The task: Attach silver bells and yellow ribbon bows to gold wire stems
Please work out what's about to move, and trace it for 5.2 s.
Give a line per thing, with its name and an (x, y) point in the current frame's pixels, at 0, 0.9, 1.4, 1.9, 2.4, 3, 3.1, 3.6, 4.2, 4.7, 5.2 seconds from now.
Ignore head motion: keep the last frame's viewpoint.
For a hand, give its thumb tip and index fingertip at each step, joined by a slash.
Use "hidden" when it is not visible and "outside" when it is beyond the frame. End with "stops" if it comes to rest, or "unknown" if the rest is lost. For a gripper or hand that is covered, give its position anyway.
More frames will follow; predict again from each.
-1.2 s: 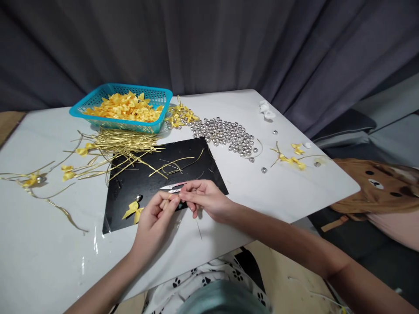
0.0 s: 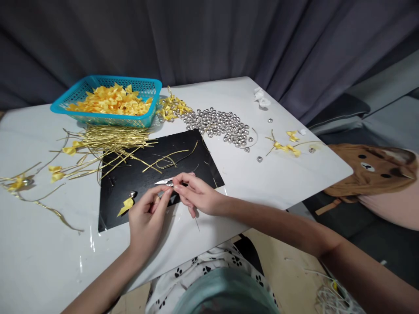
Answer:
pink-handled thread snips: (168, 181) (168, 181) (168, 181) (168, 181) (168, 181) (162, 251) (155, 293) hidden hidden hidden hidden
gold cord with needle: (172, 186) (171, 187) (171, 186) (170, 186) (176, 183) (163, 196) (161, 196) (165, 182) (147, 227) (152, 226) (157, 194)
left hand: (171, 192)/(170, 190) (172, 186)/(172, 188) (171, 187)/(171, 190) (171, 186)/(171, 191) (173, 187)/(172, 191) (161, 184)/(159, 194) (156, 182)/(156, 193) (147, 175)/(149, 181) (131, 195)/(138, 208) (115, 188)/(115, 196) (146, 165)/(147, 168)
right hand: (174, 185)/(176, 189) (175, 191)/(170, 192) (178, 190)/(175, 191) (176, 188)/(172, 189) (182, 175)/(183, 179) (161, 232)/(156, 218) (159, 225)/(158, 214) (177, 190)/(180, 192) (138, 254)/(138, 236) (178, 237)/(174, 229) (209, 238)/(184, 229)

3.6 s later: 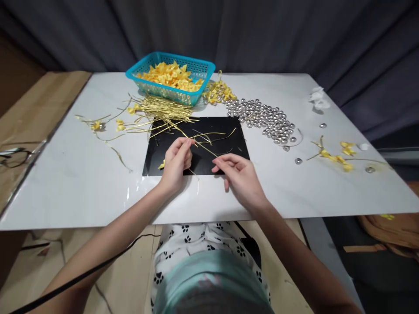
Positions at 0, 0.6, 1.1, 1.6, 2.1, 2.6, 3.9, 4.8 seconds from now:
gold cord with needle: (206, 149) (190, 175) (193, 176) (204, 152) (191, 139) (211, 138) (213, 154) (200, 160)
yellow ribbon bow: (162, 165) (162, 165) (162, 165) (162, 165) (162, 165) (168, 163) (199, 161) (195, 163)
left hand: (194, 138)/(193, 144) (185, 145)/(192, 154) (174, 136)/(177, 140) (194, 131)/(192, 134) (158, 115)/(157, 117) (169, 159)/(167, 155) (197, 164)/(204, 163) (199, 167)/(201, 159)
right hand: (214, 158)/(214, 163) (180, 191)/(178, 182) (210, 194)/(206, 189) (266, 177)/(223, 183) (215, 153)/(221, 153) (216, 134)/(210, 126) (220, 142)/(211, 141) (206, 161)/(199, 164)

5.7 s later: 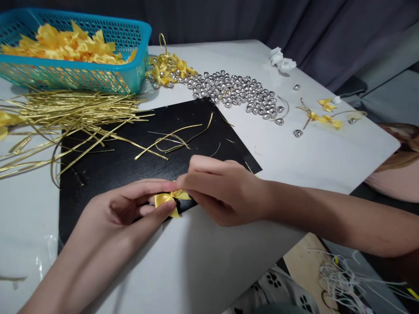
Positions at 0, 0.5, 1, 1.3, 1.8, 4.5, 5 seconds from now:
gold cord with needle: (178, 189) (176, 194) (192, 179) hidden hidden (189, 189) (193, 194)
yellow ribbon bow: (170, 201) (168, 203) (163, 201) (163, 202) (161, 199) (169, 190) (161, 186)
left hand: (180, 202)/(178, 186) (179, 202)/(179, 185) (176, 205)/(178, 186) (176, 204)/(176, 184) (170, 196)/(169, 180) unknown
right hand: (192, 187)/(179, 194) (194, 192)/(178, 200) (173, 210)/(180, 211) (181, 199)/(182, 202) (195, 192)/(177, 193) (181, 197)/(177, 197) (181, 203)/(174, 192)

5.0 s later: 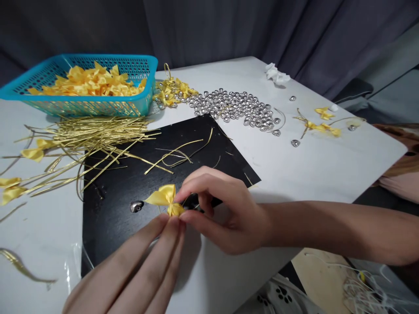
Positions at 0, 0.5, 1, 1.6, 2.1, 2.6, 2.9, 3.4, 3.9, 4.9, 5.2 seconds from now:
gold cord with needle: (194, 208) (185, 210) (178, 212) (196, 200) (233, 110) (233, 130) (228, 147) (222, 121) (207, 135) (208, 131) (212, 125)
yellow ribbon bow: (168, 201) (171, 203) (168, 194) (57, 181) (12, 188) stops
yellow ribbon bow: hidden hidden hidden hidden hidden hidden (96, 73) (221, 151) (222, 169) (224, 176) (227, 174)
right hand: (184, 215)/(178, 205) (179, 205)/(178, 207) (171, 192)/(175, 200) (198, 138)/(189, 147) (273, 5)/(254, 56) (231, 79)/(221, 104) (217, 107)/(209, 124) (231, 120)/(220, 131) (213, 137)/(210, 142) (214, 132)/(213, 139) (217, 129)/(215, 137)

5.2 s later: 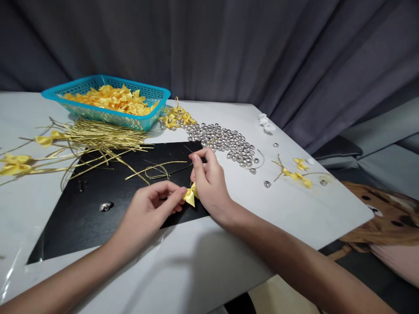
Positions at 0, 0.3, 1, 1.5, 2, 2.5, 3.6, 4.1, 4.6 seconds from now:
gold cord with needle: (190, 152) (178, 158) (189, 167) (179, 164) (184, 193) (173, 193) (179, 192) (173, 190) hidden
yellow ribbon bow: (191, 194) (192, 198) (192, 196) (189, 200) (173, 193) (167, 192) (164, 190) (165, 196) (164, 197)
left hand: (190, 190)/(187, 202) (189, 197)/(190, 205) (189, 195)/(187, 202) (191, 195)/(185, 206) (167, 194)/(164, 201) (162, 198)/(162, 200) (170, 195)/(172, 187) (168, 202)/(172, 191) (167, 203)/(173, 188)
right hand: (192, 156)/(191, 161) (181, 160)/(181, 165) (189, 161)/(188, 166) (181, 164)/(182, 170) (187, 179)/(174, 185) (175, 187)/(174, 194) (182, 180)/(173, 185) (180, 192)/(170, 195) (179, 193)/(167, 194)

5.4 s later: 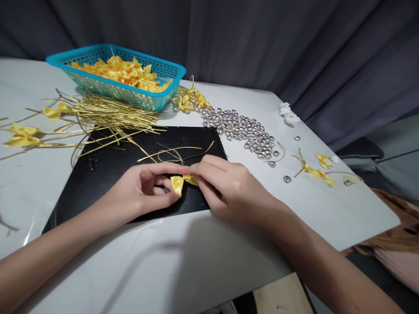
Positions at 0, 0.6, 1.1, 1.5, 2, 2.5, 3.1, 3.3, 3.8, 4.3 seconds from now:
gold cord with needle: hidden (210, 178) (211, 178) (211, 179) (200, 182) (190, 182) (188, 183) (188, 183) (186, 183) (215, 171)
yellow ribbon bow: (183, 181) (181, 181) (177, 181) (181, 179) (180, 180) (183, 193) stops
left hand: (182, 198)/(192, 172) (187, 182)/(183, 190) (185, 179)/(182, 182) (185, 184)/(169, 168) (184, 183)/(188, 178) (185, 194)/(191, 186) stops
right hand: (201, 178)/(191, 182) (217, 148)/(212, 153) (214, 150)/(210, 155) (211, 151)/(207, 157) (205, 167)/(197, 174) (199, 179)/(189, 186) (196, 182)/(187, 187) (196, 183)/(189, 189) (196, 183)/(186, 187) (196, 187)/(189, 190)

